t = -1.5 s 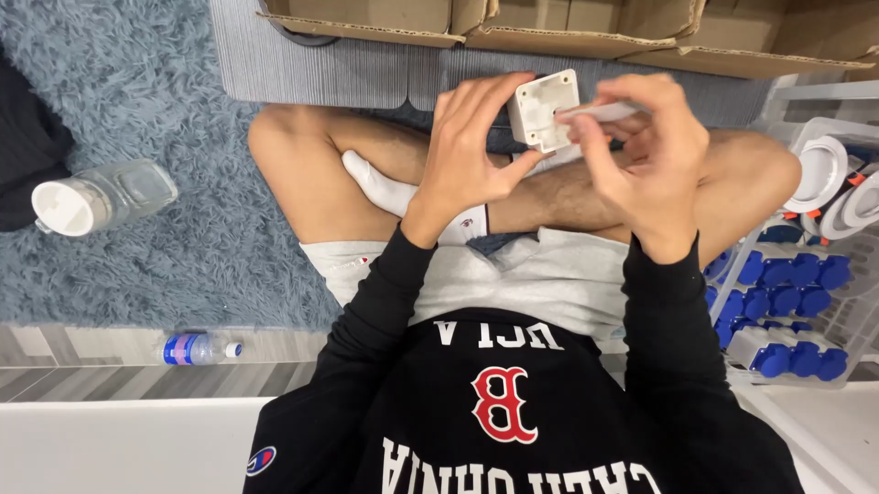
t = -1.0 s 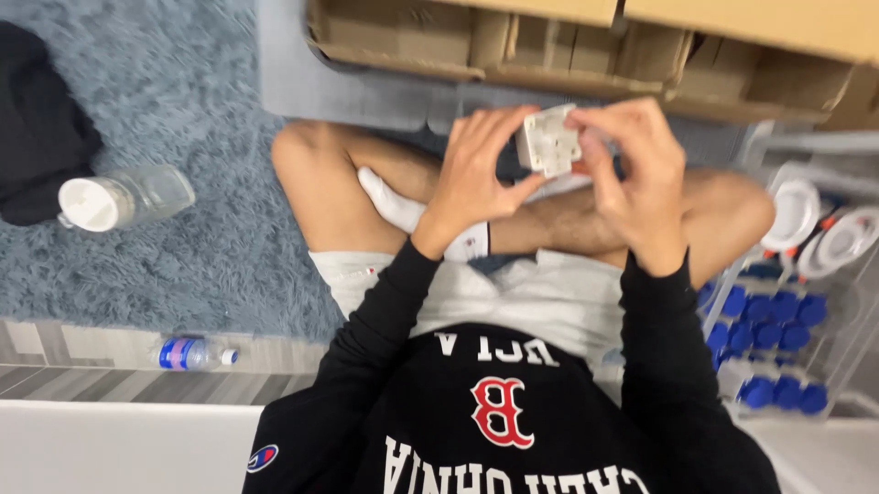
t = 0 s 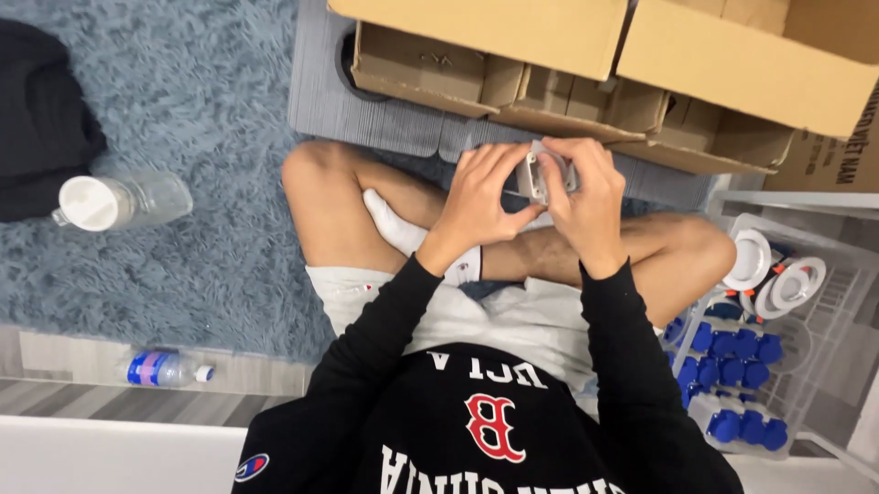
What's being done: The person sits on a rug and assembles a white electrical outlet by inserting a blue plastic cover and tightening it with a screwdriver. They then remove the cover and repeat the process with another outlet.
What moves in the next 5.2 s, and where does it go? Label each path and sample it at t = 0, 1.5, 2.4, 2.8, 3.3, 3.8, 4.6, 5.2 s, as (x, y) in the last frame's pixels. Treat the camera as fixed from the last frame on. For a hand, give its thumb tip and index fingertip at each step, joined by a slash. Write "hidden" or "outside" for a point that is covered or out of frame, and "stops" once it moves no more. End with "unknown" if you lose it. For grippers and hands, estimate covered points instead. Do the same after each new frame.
white square outlet housing: (544, 173) (545, 177) (544, 185) (546, 181) (537, 183) (534, 212) outside outside
white paper scrap: (555, 162) (565, 175) (583, 180) (586, 178) (583, 174) stops
left hand: (546, 210)/(535, 146) (547, 210)/(544, 147) (560, 217)/(547, 152) (562, 218)/(549, 149) (530, 215)/(538, 149) (533, 220)/(533, 172) (472, 234)/(470, 222) (471, 234)/(469, 221)
right hand: (540, 155)/(542, 145) (554, 166)/(552, 162) (570, 160)/(567, 155) (572, 160)/(569, 157) (584, 171)/(583, 168) (537, 244)/(563, 186) outside outside

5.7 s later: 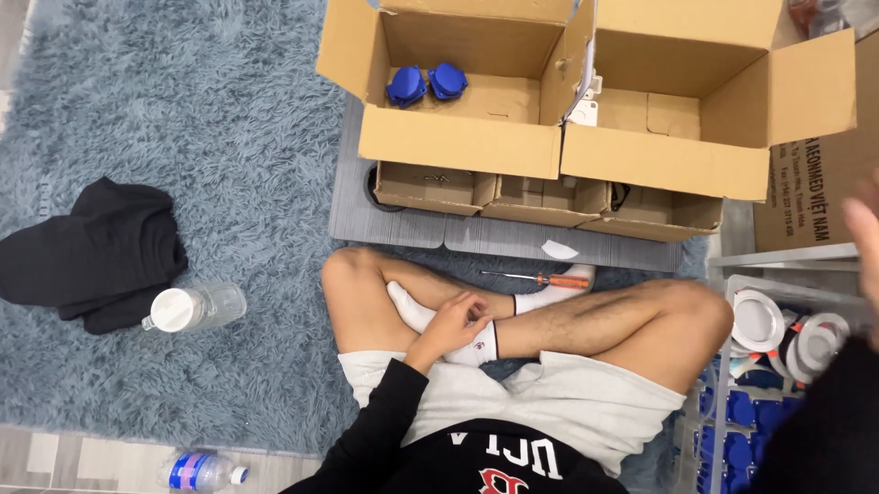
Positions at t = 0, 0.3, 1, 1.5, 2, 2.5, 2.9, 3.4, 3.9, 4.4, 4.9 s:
white outlet with blue cover: hidden hidden hidden hidden outside (806, 491) (765, 347) (526, 257) (524, 253) stops
left hand: (487, 319)/(484, 309) (491, 321)/(489, 309) (491, 321)/(488, 311) (489, 328)/(485, 317) (493, 331)/(491, 315) (496, 326)/(494, 314) (508, 321)/(505, 309) (527, 255)/(534, 230) (520, 247)/(520, 237) (534, 248)/(511, 243) (519, 248)/(510, 234)

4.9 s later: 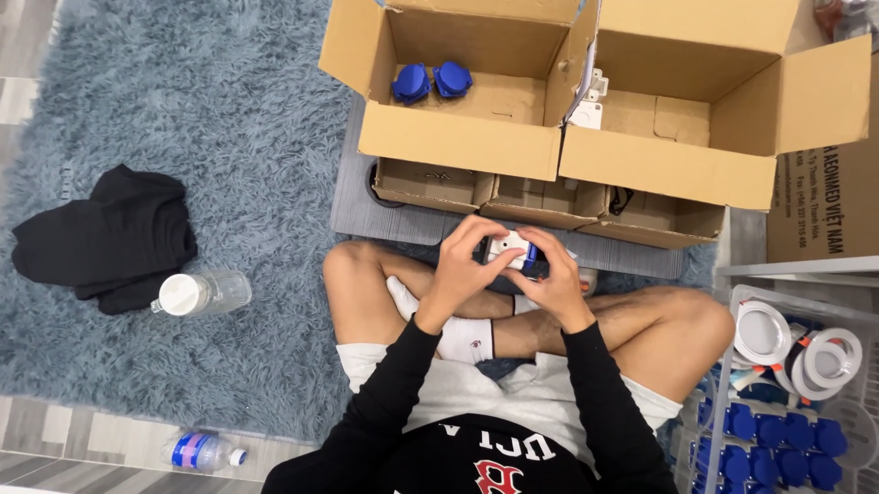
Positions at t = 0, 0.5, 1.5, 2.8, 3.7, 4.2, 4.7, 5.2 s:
orange-handled screwdriver: (582, 284) (582, 284) (582, 284) (582, 284) (582, 284) (582, 284) (582, 284) (542, 284)
small white round cap: hidden hidden hidden (455, 233) (466, 230) (525, 188) (561, 196) hidden
left hand: (518, 250)/(509, 235) (505, 250)/(515, 237) (517, 249)/(509, 233) (434, 217)/(468, 217) (479, 237)/(460, 231) (528, 199)/(525, 188) (530, 324)/(530, 318) (537, 289)/(543, 278)
right hand: (502, 267)/(520, 233) (503, 266)/(521, 232) (502, 265)/(521, 232) (500, 264)/(522, 230) (500, 265)/(522, 230) (498, 271)/(520, 234) (499, 265)/(520, 231) (525, 288)/(563, 251)

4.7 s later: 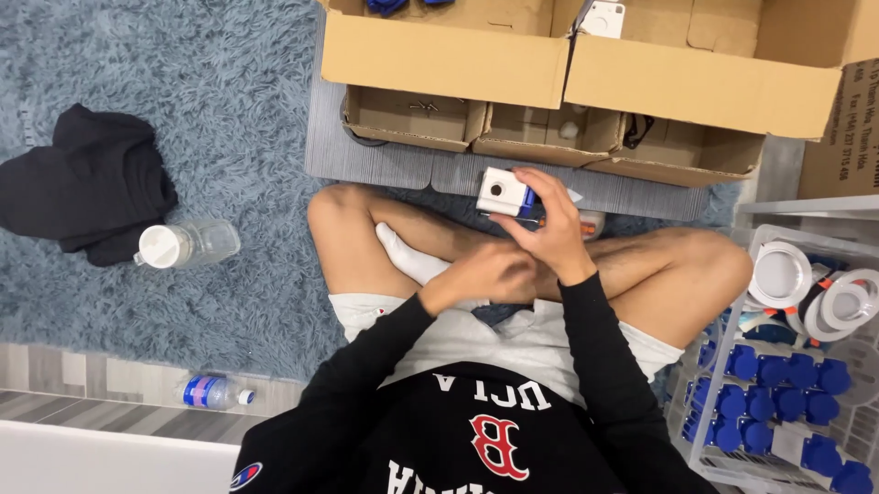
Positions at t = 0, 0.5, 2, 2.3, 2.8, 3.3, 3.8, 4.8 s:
orange-handled screwdriver: (584, 228) (543, 225) (639, 243) (636, 237) (629, 237) stops
left hand: (526, 276)/(527, 268) (538, 232)/(545, 219) (525, 213)/(525, 178) (528, 214)/(525, 179) (527, 215)/(527, 179) (516, 215)/(525, 178) (512, 218)/(518, 177) (513, 217)/(518, 180)
right hand: (493, 212)/(518, 173) (521, 240)/(566, 199) (691, 255)/(701, 247) (687, 246)/(696, 238) (673, 246)/(676, 242) (673, 240)/(659, 228) (652, 259)/(670, 236) (657, 250)/(670, 235)

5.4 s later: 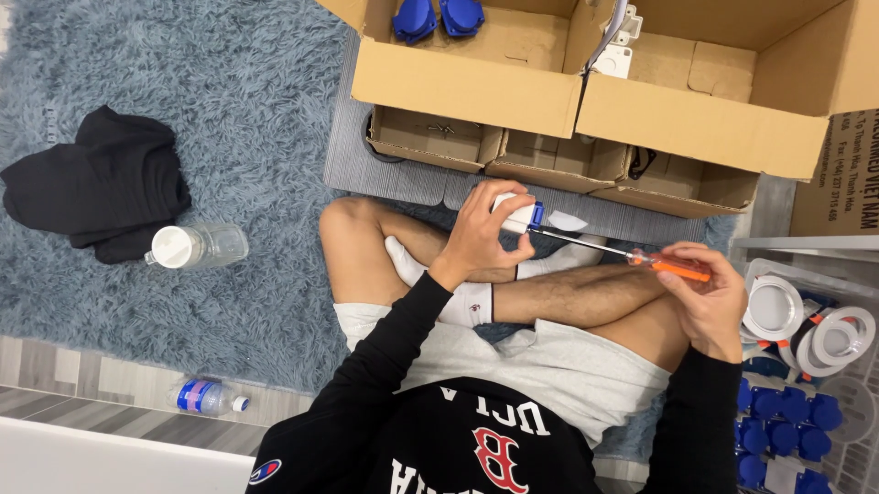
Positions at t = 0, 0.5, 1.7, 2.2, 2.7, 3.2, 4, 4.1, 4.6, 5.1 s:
orange-handled screwdriver: (630, 255) (634, 254) (641, 250) (634, 256) (632, 260) (641, 260) (657, 260) (658, 260) (657, 251) (657, 263)
small metal screw: hidden hidden hidden hidden hidden (530, 224) (467, 128) hidden hidden hidden
left hand: (524, 234)/(531, 199) (525, 235)/(531, 200) (525, 231)/(532, 197) (523, 234)/(531, 198) (523, 234)/(530, 199) (530, 228)/(534, 198) (463, 129)/(454, 134) (475, 139)/(458, 147) (528, 241)/(529, 186) (517, 234)/(532, 193)
right hand: (659, 279)/(678, 256) (667, 273)/(679, 258) (679, 270)/(690, 252) (674, 262)/(675, 255) (667, 268)/(665, 260) (667, 282)/(679, 268) (690, 285)/(698, 270) (687, 289)/(698, 270) (707, 280)/(706, 263) (728, 278)/(714, 271)

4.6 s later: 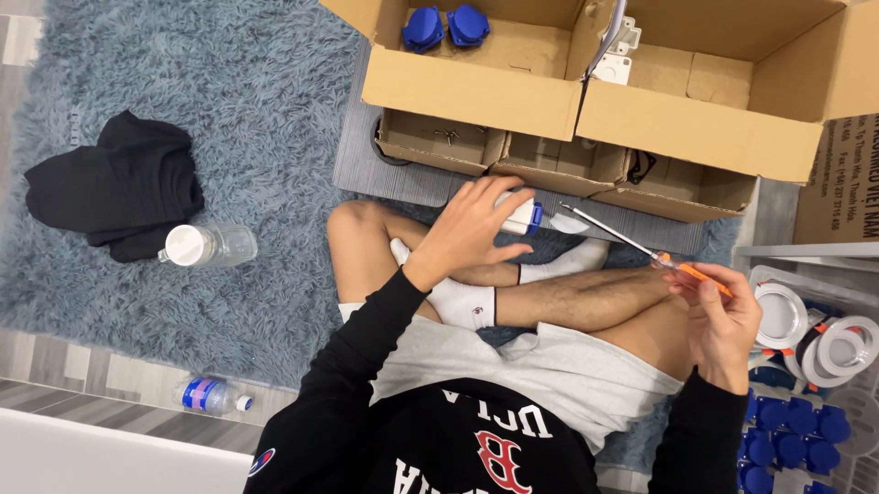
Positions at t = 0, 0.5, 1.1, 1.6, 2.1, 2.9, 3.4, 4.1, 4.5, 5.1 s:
orange-handled screwdriver: (655, 257) (655, 268) (641, 270) (635, 273) (635, 269) (629, 267) (633, 265) (628, 269) (636, 266) (639, 264)
left hand: (527, 245)/(528, 190) (517, 238)/(531, 197) (518, 233)/(527, 215) (546, 250)/(541, 209) (544, 244)/(540, 208) stops
right hand: (704, 284)/(703, 268) (725, 281)/(711, 276) (712, 283)/(701, 280) (692, 277)/(677, 277) (663, 294)/(678, 279) (687, 275)/(664, 263) (662, 293)/(677, 271) (680, 268)/(660, 270) (662, 293)/(679, 269) (667, 291)/(685, 270)

